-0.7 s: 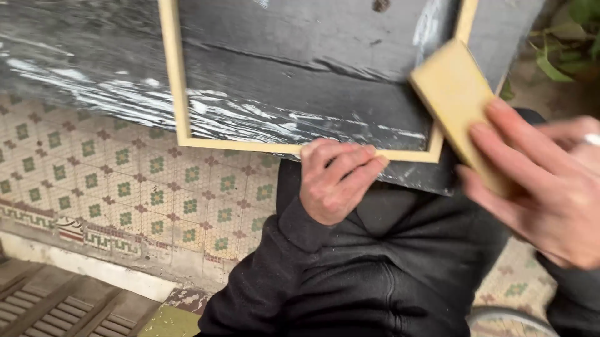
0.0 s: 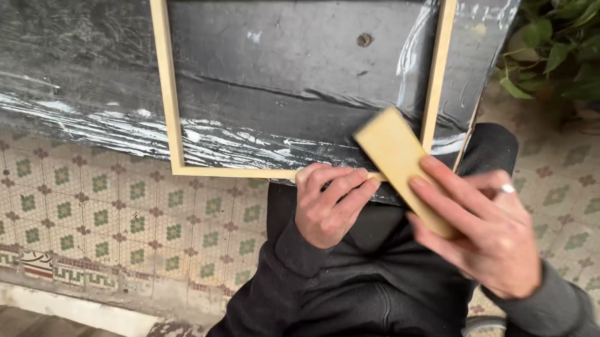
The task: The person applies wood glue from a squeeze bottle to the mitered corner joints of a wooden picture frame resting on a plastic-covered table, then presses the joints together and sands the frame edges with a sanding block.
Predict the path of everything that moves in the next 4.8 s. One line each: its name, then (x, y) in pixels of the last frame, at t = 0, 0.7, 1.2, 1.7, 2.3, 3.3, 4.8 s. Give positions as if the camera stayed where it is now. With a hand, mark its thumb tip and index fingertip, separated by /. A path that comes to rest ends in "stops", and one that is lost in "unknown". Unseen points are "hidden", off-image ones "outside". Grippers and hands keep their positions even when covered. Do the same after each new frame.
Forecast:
yellow sanding block: (407, 170) (424, 137) (444, 140) (451, 161) (457, 142) (411, 173) (428, 172)
right hand: (425, 213)/(430, 169) (433, 202)/(438, 159) (440, 202)/(444, 163) (449, 214)/(448, 177) (453, 203)/(454, 161) (437, 211)/(436, 176) (429, 213)/(430, 173)

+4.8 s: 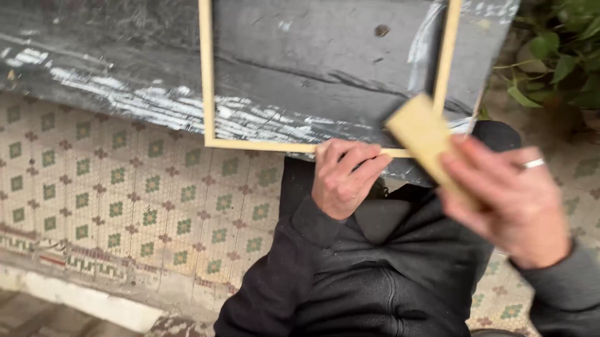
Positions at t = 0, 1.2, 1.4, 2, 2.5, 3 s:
yellow sanding block: (434, 151) (438, 165) (422, 159) (550, 210) (515, 213) (487, 174)
left hand: (383, 163)/(387, 153) (385, 159)/(377, 157) (383, 157)/(372, 154) (383, 175)/(389, 162) (421, 194)/(425, 164) (400, 181)/(393, 163)
right hand: (435, 190)/(435, 150) (440, 202)/(440, 164) (431, 204)/(430, 165) (547, 262)/(532, 260) (499, 246)/(531, 224) (475, 217)/(502, 184)

